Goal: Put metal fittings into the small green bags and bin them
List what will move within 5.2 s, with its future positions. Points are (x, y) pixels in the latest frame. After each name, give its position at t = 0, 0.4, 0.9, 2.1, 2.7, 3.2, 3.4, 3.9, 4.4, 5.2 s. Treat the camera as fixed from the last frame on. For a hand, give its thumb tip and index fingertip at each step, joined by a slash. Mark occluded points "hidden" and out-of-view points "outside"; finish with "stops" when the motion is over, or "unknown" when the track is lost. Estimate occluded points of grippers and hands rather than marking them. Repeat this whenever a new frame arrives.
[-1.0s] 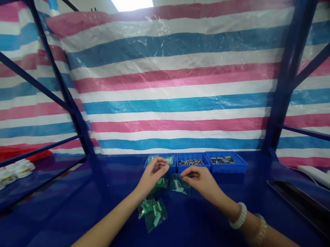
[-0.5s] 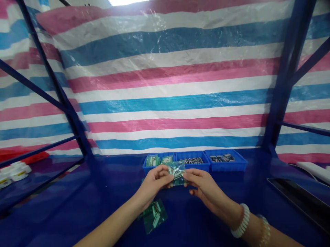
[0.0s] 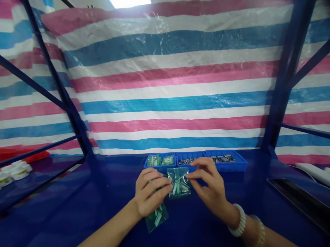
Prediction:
small green bag of fittings: (179, 182) (176, 172) (166, 157) (169, 160) stops
small green bag of fittings: (163, 183) (163, 183) (163, 183) (163, 183) (175, 178) (184, 175) (181, 176) (186, 184) (186, 179) (155, 148)
left hand: (168, 184)/(173, 187) (170, 172)/(171, 166) (163, 154)/(165, 151) (170, 161)/(172, 156) (171, 184)/(175, 182) (180, 177)/(176, 173) (181, 181)/(174, 178) (173, 180)/(178, 187) (178, 182)/(178, 177) (158, 143)/(156, 142)
right hand: (193, 174)/(187, 178) (186, 174)/(183, 169) (194, 166)/(189, 164) (189, 180)/(180, 181) (187, 178)/(183, 171) (186, 182)/(189, 185) (187, 180)/(189, 184) (198, 177)/(196, 182) (195, 178)/(194, 179) (195, 172)/(192, 170)

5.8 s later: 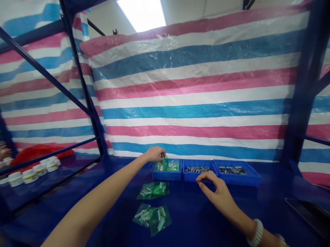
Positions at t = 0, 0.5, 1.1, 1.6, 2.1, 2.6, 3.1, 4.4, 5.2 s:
small green bag of fittings: (146, 191) (146, 191) (146, 191) (160, 187) (189, 192) (191, 200) (189, 199) (162, 161) (161, 165)
left hand: (166, 159)/(166, 156) (168, 157)/(168, 154) (152, 174)/(154, 173) (159, 183)/(160, 179) (188, 186)/(186, 180) (183, 201)/(188, 208) (187, 204)/(190, 201) (165, 157)/(164, 156) (168, 157)/(168, 155)
right hand: (201, 182)/(198, 182) (200, 181)/(198, 183) (182, 195)/(175, 191) (174, 201)/(168, 185) (193, 193)/(196, 195) (201, 197)/(201, 201) (202, 201)/(197, 203) (203, 187)/(199, 188) (203, 188)/(199, 189)

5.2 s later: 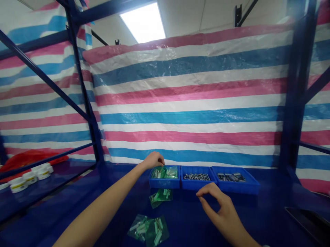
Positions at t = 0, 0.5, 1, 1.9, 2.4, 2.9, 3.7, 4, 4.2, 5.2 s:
small green bag of fittings: (164, 195) (169, 195) (196, 188) (196, 197) (199, 205) (185, 176) (172, 170) stops
small green bag of fittings: (155, 200) (155, 200) (155, 200) (155, 200) (155, 200) (155, 200) (155, 200) (155, 200) (162, 199) (191, 198)
left hand: (167, 164)/(166, 162) (170, 199)/(173, 191) (186, 182)/(186, 185) (186, 199)/(190, 204) (185, 202)/(191, 209) (181, 175)/(181, 175) (177, 161)/(176, 159) (166, 167)/(169, 166) (158, 199)/(162, 197) (190, 195)/(186, 193)
right hand: (203, 196)/(199, 198) (200, 202)/(195, 202) (203, 191)/(201, 181) (205, 196)/(202, 198) (214, 201)/(208, 206) (203, 193)/(200, 190) (205, 193)/(204, 193) (202, 197)/(200, 198) (195, 207)/(193, 207) (195, 205)/(195, 203)

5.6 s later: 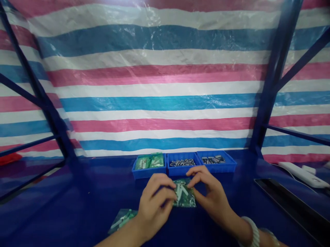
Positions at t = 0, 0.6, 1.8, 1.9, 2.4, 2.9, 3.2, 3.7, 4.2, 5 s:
small green bag of fittings: (184, 193) (181, 194) (156, 159) (156, 158) (156, 159) stops
small green bag of fittings: (142, 227) (142, 227) (142, 227) (142, 227) (142, 227) (142, 227) (142, 227) (176, 191) (179, 187) (184, 195)
left hand: (172, 194)/(177, 199) (174, 197)/(180, 193) (160, 152)/(160, 149) (161, 152)/(161, 150) (160, 153)/(160, 151) (161, 155)/(161, 152) (150, 191)/(153, 179) (175, 193)/(178, 183) (178, 186)/(173, 179) (169, 198)/(176, 206)
right hand: (190, 186)/(189, 191) (191, 190)/(186, 191) (189, 182)/(183, 182) (189, 182)/(184, 182) (188, 181)/(184, 183) (188, 182)/(182, 185) (186, 186)/(181, 188) (185, 178)/(183, 177) (183, 190)/(182, 190) (200, 193)/(193, 203)

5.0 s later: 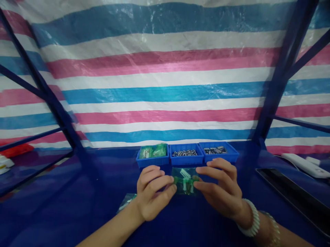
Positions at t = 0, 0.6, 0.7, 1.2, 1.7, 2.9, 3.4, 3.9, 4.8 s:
small green bag of fittings: (186, 181) (163, 155) (155, 148) (160, 150) stops
small green bag of fittings: (127, 202) (127, 202) (127, 202) (127, 202) (127, 202) (180, 170) (187, 178) (188, 168) (146, 151)
left hand: (172, 183)/(179, 190) (161, 155)/(162, 151) (152, 145)/(155, 141) (160, 147)/(158, 144) (151, 165)/(151, 159) (180, 167)/(175, 167) (173, 182)/(179, 185) (183, 169)/(179, 170) (143, 147)/(142, 145)
right hand: (201, 180)/(195, 188) (188, 169)/(187, 163) (189, 167)/(187, 164) (189, 168)/(187, 165) (190, 169)/(187, 166) (185, 170)/(186, 171) (201, 171)/(194, 176) (190, 166)/(188, 159) (199, 153)/(195, 153)

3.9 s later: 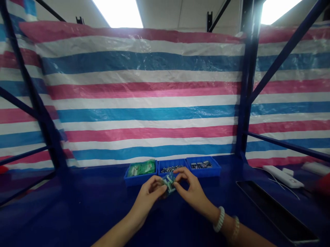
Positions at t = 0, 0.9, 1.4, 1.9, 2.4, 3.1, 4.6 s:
small green bag of fittings: (169, 183) (135, 169) (131, 171) stops
left hand: (167, 186)/(164, 187) (132, 165)/(131, 163) (160, 168)/(158, 157) (165, 182)/(164, 159) (164, 185)/(163, 163) (164, 185)/(164, 162) (160, 188)/(161, 178)
right hand: (175, 183)/(173, 175) (183, 169)/(181, 169) (199, 172)/(190, 164) (193, 175)/(190, 169) (192, 176)/(191, 172) (192, 177)/(191, 173) (194, 167)/(191, 164)

